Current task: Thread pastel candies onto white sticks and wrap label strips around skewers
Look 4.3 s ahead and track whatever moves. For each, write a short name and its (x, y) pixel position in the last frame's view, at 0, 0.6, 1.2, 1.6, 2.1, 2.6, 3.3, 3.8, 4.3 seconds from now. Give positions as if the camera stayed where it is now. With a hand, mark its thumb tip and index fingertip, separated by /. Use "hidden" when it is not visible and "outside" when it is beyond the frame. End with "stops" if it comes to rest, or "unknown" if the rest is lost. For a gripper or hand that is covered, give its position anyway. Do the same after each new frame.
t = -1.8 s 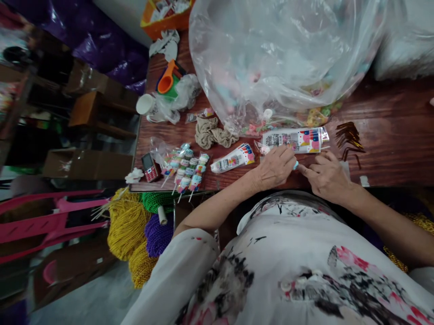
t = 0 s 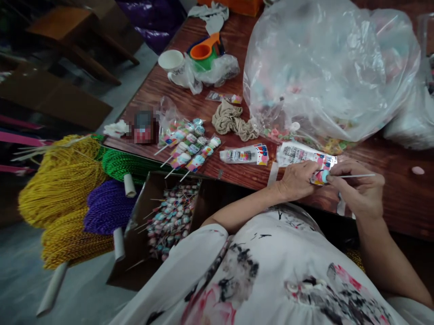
pastel candy skewer in printed wrapper: (321, 177) (323, 175) (329, 175) (330, 174) (327, 178) (327, 178) (329, 176) (319, 176) (318, 178)
left hand: (323, 182)/(318, 174) (314, 180)/(319, 170) (326, 193)/(311, 178) (330, 197)/(317, 170) (320, 179)/(318, 181) (312, 179)/(314, 183) (321, 180)/(319, 181) (317, 188)/(315, 180) (326, 194)/(319, 184)
right hand: (329, 176)/(331, 177) (334, 176)/(336, 171) (348, 169)/(352, 168) (352, 166)/(352, 168) (346, 173)/(344, 173) (345, 173)/(344, 172) (345, 169)/(344, 169) (339, 166)/(340, 167) unknown

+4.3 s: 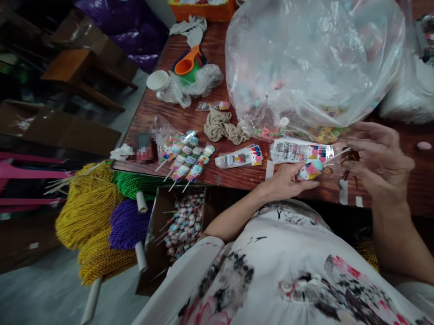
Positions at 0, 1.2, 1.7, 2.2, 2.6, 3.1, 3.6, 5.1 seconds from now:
pastel candy skewer in printed wrapper: (311, 171) (315, 171) (314, 169) (315, 163) (294, 167) (293, 171) (294, 171) (300, 167)
left hand: (320, 186)/(314, 177) (326, 189)/(325, 173) (325, 182)/(317, 179) (325, 172)/(323, 170) (288, 146)/(316, 150) (299, 153)/(317, 149) (297, 152)/(316, 151) (305, 179)/(308, 164)

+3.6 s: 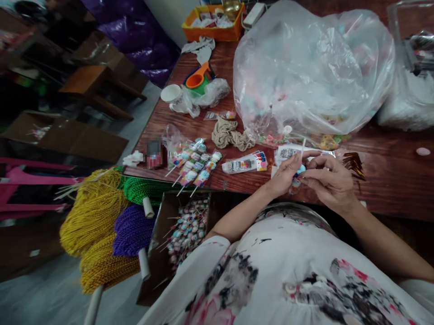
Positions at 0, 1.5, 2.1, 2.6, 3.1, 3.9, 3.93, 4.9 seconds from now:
pastel candy skewer in printed wrapper: (299, 174) (305, 170) (313, 192) (310, 177) (302, 180) (301, 184) (302, 184) (295, 178)
left hand: (303, 157)/(319, 156) (310, 182)/(312, 168) (313, 181)/(317, 185) (317, 171)/(316, 172) (308, 169)/(310, 169) (308, 173)/(303, 172) (308, 172)/(303, 171) (300, 166)/(301, 165)
right hand: (305, 177)/(299, 178) (314, 177)/(311, 171) (319, 178)/(316, 182) (317, 175)/(317, 166) (310, 173)/(309, 174) (305, 177)/(305, 175) (307, 177)/(307, 174) (304, 180)/(297, 176)

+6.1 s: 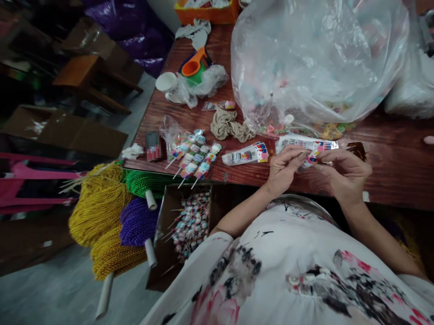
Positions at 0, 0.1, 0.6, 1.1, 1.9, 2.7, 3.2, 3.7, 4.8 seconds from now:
pastel candy skewer in printed wrapper: (307, 162) (306, 163) (303, 166) (309, 165) (304, 175) (307, 172) (310, 175) (312, 173) (285, 179)
left hand: (305, 157)/(311, 154) (305, 156)/(311, 153) (304, 161)/(307, 164) (311, 170)/(314, 160) (311, 169)/(312, 168) (308, 164)/(315, 162) (317, 170)/(313, 180) (321, 164)/(311, 174) (302, 169)/(298, 175)
right hand: (316, 166)/(322, 161) (313, 169)/(316, 159) (327, 167)/(332, 168) (314, 167)/(319, 170) (312, 176)/(307, 176) (314, 167)/(315, 167) (316, 165)/(318, 164) (317, 158)/(317, 161) (312, 166)/(318, 150)

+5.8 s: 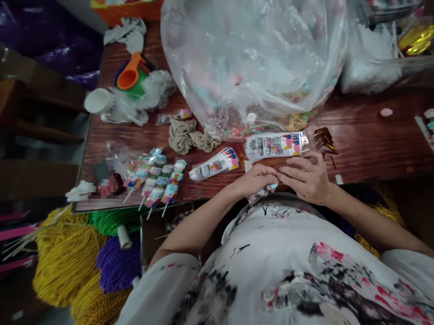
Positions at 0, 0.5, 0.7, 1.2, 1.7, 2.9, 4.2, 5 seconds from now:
pastel candy skewer in printed wrapper: (266, 190) (278, 182) (278, 176) (270, 180) (276, 179) (279, 176) (277, 213) (285, 177)
gold twist tie: hidden hidden (332, 158) (332, 158) (327, 158) (281, 167) (293, 215) (291, 186)
left hand: (280, 181)/(278, 187) (282, 181)/(280, 189) (283, 171)/(284, 175) (280, 167)/(279, 165) (285, 166)/(285, 166) (287, 170)/(286, 179) (293, 221)/(291, 221) (294, 198)/(291, 204)
right hand: (287, 182)/(276, 183) (300, 174)/(296, 175) (333, 159)/(333, 160) (343, 159)/(341, 158) (333, 163)/(331, 163) (287, 172)/(286, 155) (299, 207)/(292, 209) (289, 175)/(294, 181)

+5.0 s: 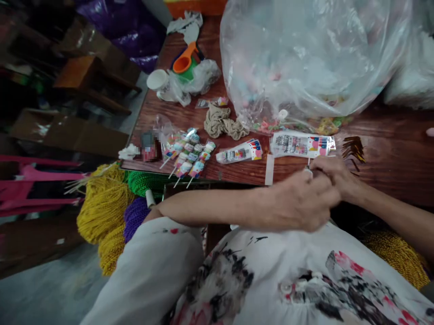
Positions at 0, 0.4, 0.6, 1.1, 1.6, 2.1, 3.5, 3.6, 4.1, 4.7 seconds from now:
pastel candy skewer in printed wrapper: (309, 173) (307, 179) (311, 182) (280, 176) hidden hidden hidden hidden hidden hidden
pastel candy skewer with white tip: hidden hidden hidden hidden hidden hidden (382, 143) (369, 143) (362, 149) (346, 153)
gold twist tie: (315, 182) (317, 169) (318, 161) (290, 177) hidden hidden hidden hidden hidden hidden
left hand: (316, 194)/(310, 200) (314, 151)/(316, 132) (317, 182)/(321, 177) (273, 173)/(286, 169) (208, 214)/(207, 208) (300, 152)/(300, 152) (297, 146)/(300, 145) (298, 145)/(300, 146) (294, 151)/(296, 150) (296, 145)/(296, 149)
right hand: (313, 173)/(317, 180) (313, 169)/(315, 176) (323, 166)/(322, 172) (283, 178)/(286, 182) unknown

